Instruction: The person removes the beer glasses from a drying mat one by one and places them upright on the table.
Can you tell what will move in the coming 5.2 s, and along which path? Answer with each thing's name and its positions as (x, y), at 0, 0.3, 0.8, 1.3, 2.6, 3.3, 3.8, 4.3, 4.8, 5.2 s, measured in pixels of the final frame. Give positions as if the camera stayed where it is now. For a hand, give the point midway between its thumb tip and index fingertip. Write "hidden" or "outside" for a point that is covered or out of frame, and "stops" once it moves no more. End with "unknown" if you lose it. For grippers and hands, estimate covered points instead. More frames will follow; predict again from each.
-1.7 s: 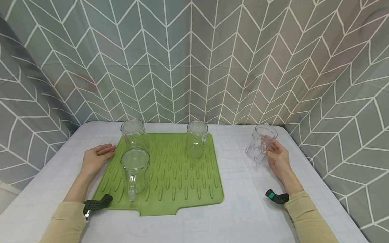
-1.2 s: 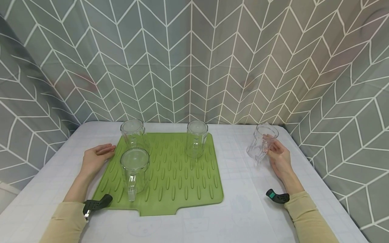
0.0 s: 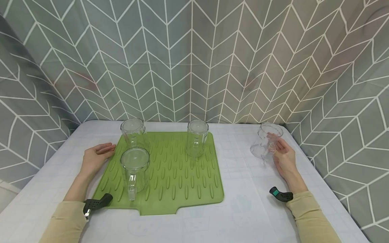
right hand: (272, 142) (275, 142) (280, 141) (282, 141) (288, 140) (296, 133) (297, 128) (291, 124) (275, 124) (262, 128)

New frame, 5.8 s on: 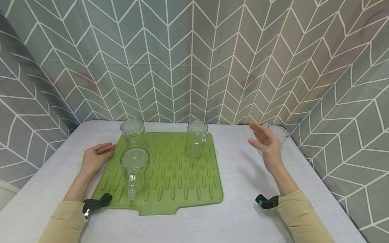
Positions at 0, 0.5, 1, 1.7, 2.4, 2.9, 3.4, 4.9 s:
right hand: (251, 132) (237, 135) (226, 136) (210, 134) (204, 132) (200, 132) stops

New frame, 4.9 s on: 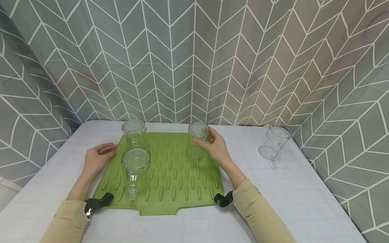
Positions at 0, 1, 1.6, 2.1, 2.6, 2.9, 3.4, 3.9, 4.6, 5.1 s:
clear glass beer mug: (198, 140) (198, 141) (198, 141) (199, 141) (200, 141) (201, 141) (203, 141) (206, 140) (209, 141) (211, 141)
right hand: (200, 133) (200, 133) (201, 133) (202, 133) (202, 133) (203, 134) (207, 134) (211, 134) (215, 135) (217, 136)

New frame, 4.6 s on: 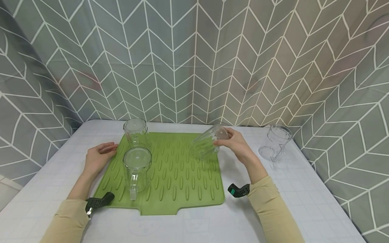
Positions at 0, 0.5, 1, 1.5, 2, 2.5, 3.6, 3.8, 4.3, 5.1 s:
clear glass beer mug: (210, 141) (212, 141) (214, 141) (214, 142) (216, 142) (215, 139) (213, 131) stops
left hand: (111, 148) (111, 147) (111, 148) (112, 148) (111, 147) (111, 147) (111, 147) (111, 147) (111, 144) (111, 131)
right hand: (216, 136) (218, 137) (221, 137) (224, 138) (227, 138) (226, 136) (225, 130) stops

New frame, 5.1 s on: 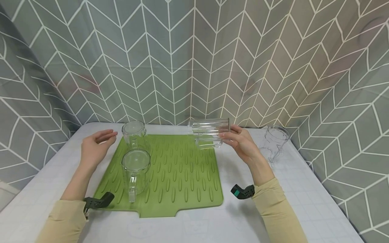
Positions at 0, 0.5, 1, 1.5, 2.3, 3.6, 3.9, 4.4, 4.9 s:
clear glass beer mug: (210, 130) (209, 129) (206, 128) (201, 129) (192, 135) (191, 137) (189, 139) (186, 140) (183, 143)
left hand: (110, 133) (114, 126) (134, 130) (155, 140) (166, 147) (159, 140) (158, 138) (160, 139) (164, 144)
right hand: (222, 130) (220, 129) (219, 128) (212, 131) (206, 135) (199, 140) (195, 144) (188, 148) (185, 151)

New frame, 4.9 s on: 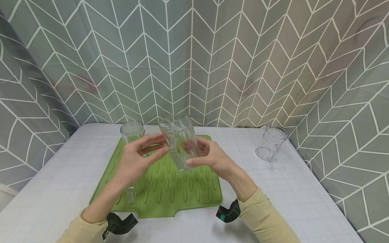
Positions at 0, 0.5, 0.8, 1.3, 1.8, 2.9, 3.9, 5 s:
clear glass beer mug: (181, 143) (183, 145) (184, 145) (185, 146) (186, 148) (187, 149) (189, 146) (191, 145)
left hand: (163, 144) (166, 147) (166, 148) (168, 149) (169, 151) (169, 151) (150, 138) (107, 137)

